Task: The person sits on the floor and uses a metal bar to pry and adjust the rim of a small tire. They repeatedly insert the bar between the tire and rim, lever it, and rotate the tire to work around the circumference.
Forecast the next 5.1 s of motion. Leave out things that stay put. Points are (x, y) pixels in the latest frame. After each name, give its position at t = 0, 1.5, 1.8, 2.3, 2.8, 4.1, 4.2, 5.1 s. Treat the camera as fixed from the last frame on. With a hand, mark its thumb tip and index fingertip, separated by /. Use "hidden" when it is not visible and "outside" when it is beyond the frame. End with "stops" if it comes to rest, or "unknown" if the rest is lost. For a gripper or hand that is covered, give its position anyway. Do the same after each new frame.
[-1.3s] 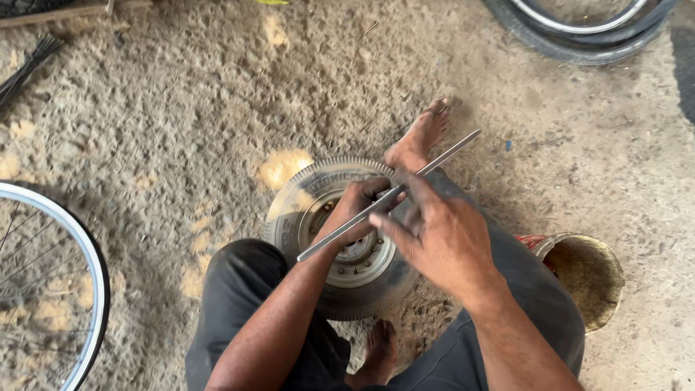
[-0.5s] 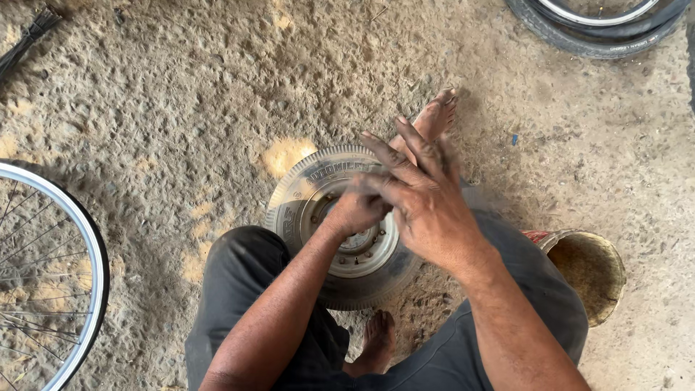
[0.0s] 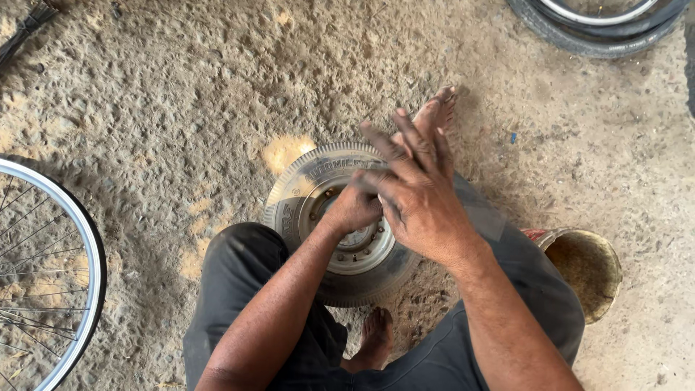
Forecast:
metal T-handle socket wrench: (389, 187) (373, 201) (406, 209) (386, 185) (370, 207) (387, 177) (383, 172) (354, 178)
left hand: (408, 198)/(409, 177) (413, 198)/(411, 186) (402, 208)/(408, 182) (401, 198)/(400, 183) (400, 187)/(387, 193) (355, 198)/(352, 189) (352, 195)/(346, 189) (205, 102)/(266, 106)
right hand: (376, 204)/(357, 187) (348, 249)/(362, 202) (348, 240)/(367, 181) (382, 230)/(396, 181) (429, 207)/(446, 210) (387, 196)/(389, 174) (382, 197)/(382, 166) (363, 200)/(385, 192)

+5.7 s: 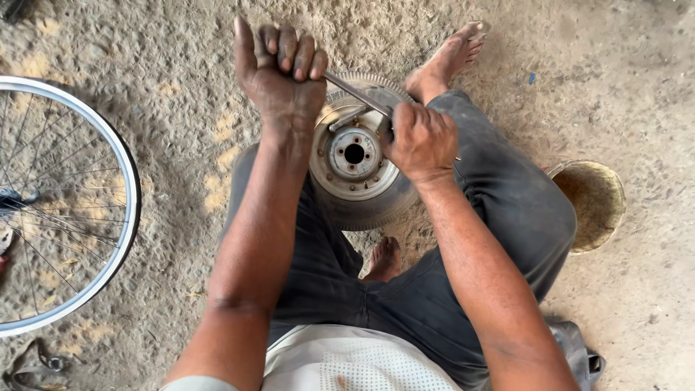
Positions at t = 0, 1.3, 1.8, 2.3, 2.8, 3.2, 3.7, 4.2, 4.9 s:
metal T-handle socket wrench: (367, 101) (347, 131) (337, 123) (375, 123) (371, 131) (356, 131) (352, 106) (317, 141) (361, 115)
left hand: (236, 18)/(269, 49) (342, 48)/(323, 50) (364, 52)/(333, 58) (351, 69)/(321, 91) (360, 74)/(332, 80) (347, 73)/(323, 71) (324, 167)/(310, 169) (345, 162)/(329, 163) (340, 191)/(331, 171)
right hand: (386, 109)/(403, 120) (358, 179)/(383, 169) (355, 174)/(385, 153) (396, 150)/(419, 140) (371, 172)/(393, 174) (360, 172)/(383, 176) (362, 53)/(378, 48) (313, 140)/(315, 142) (359, 84)/(387, 59)

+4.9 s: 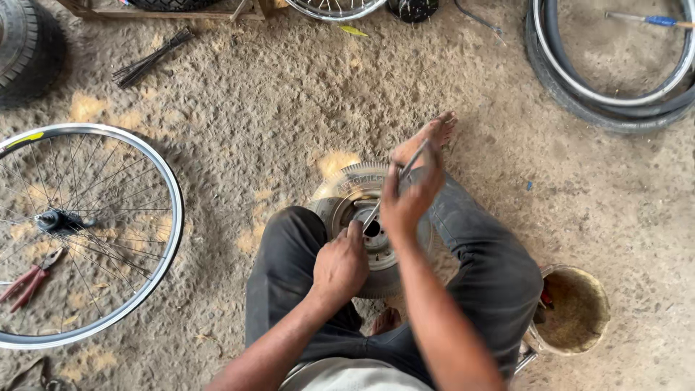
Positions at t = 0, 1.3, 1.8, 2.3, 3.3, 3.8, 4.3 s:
metal T-handle socket wrench: (391, 193) (372, 170) (332, 172) (361, 166) (361, 177) (369, 156) (355, 199)
left hand: (365, 251)/(360, 233) (363, 205)/(351, 184) (346, 166)/(332, 171) (356, 207)/(349, 189) (349, 213)/(342, 203) (355, 171)/(375, 135) (330, 211)/(326, 213)
right hand: (393, 172)/(415, 158) (355, 148)/(363, 137) (346, 117)/(361, 95) (355, 138)/(375, 123) (365, 152)/(393, 125) (364, 172)/(368, 146) (368, 198)/(348, 164)

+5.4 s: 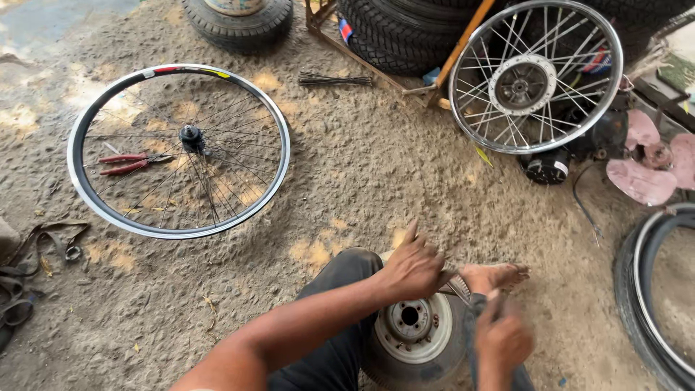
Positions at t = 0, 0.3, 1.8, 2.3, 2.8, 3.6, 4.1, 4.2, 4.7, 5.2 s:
metal T-handle socket wrench: (454, 287) (454, 298) (440, 297) (439, 317) (459, 304) (455, 293) (436, 308) (459, 324) (443, 313) (441, 331)
left hand: (452, 280)/(430, 275) (420, 318)/(421, 309) (484, 316)/(462, 309) (466, 318)/(457, 318) (469, 329)/(472, 313) (448, 330)/(449, 329) (447, 311)/(446, 315) (450, 329)/(452, 332) (457, 321)/(445, 326) (449, 339)/(441, 337)
right hand: (488, 295)/(495, 305) (496, 275)/(544, 287) (368, 266)/(388, 279) (490, 282)/(508, 293) (398, 288)/(415, 260) (412, 314)/(452, 289) (404, 340)/(419, 359) (462, 333)/(472, 344) (395, 343)/(413, 364) (395, 323)/(409, 332)

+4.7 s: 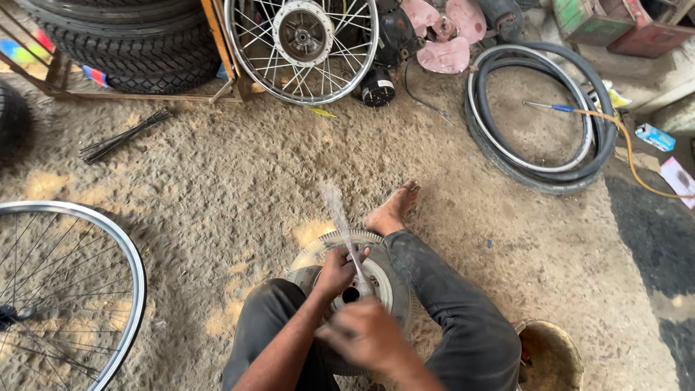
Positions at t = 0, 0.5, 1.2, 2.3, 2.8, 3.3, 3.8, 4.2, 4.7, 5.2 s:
metal T-handle socket wrench: (354, 258) (356, 282) (371, 299) (384, 312) (352, 310) (397, 309) (379, 319) (317, 316) (326, 283) (338, 270)
left hand: (367, 256)/(362, 267) (370, 276)/(365, 278) (374, 288)/(364, 289) (378, 298)/(371, 297) (362, 307)/(363, 295) (317, 261)/(316, 261) (327, 263)/(324, 262) (333, 291)/(329, 278) (326, 251)/(316, 256) (331, 241)/(316, 246)
right hand: (322, 335)/(349, 334) (307, 323)/(327, 315) (328, 336)/(341, 320) (397, 307)/(406, 315) (357, 322)/(360, 308) (384, 307)/(385, 299) (371, 331)/(373, 325) (323, 326)/(325, 307) (318, 304)/(332, 281) (350, 300)/(370, 287)

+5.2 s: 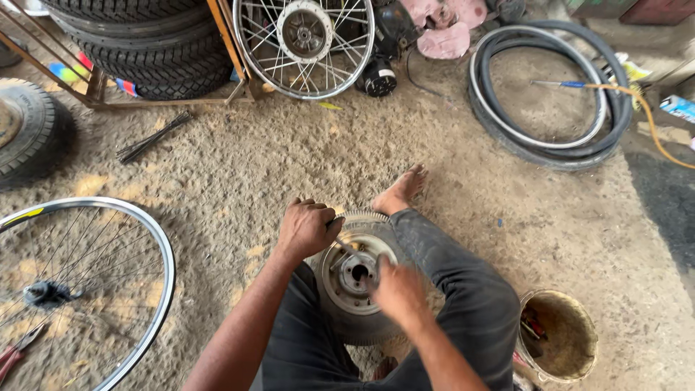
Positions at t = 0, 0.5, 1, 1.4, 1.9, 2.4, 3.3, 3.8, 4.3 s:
metal T-handle socket wrench: (352, 252) (383, 271) (357, 242) (344, 253) (334, 301) (346, 267) (323, 254) (328, 272) (334, 275)
left hand: (343, 224)/(329, 230) (353, 300)/(346, 290) (341, 298)/(328, 288) (336, 249)/(330, 240) (318, 244)/(304, 244) (377, 288)/(364, 254) (340, 240)/(338, 257) (352, 270)/(351, 276) (350, 261)/(343, 275)
right hand: (364, 281)/(383, 269) (369, 236)/(383, 218) (341, 247)/(370, 217) (340, 245)/(362, 216) (320, 300)/(327, 282) (294, 239)/(297, 212) (312, 353)/(339, 350) (279, 282)/(301, 245) (367, 291)/(378, 304)

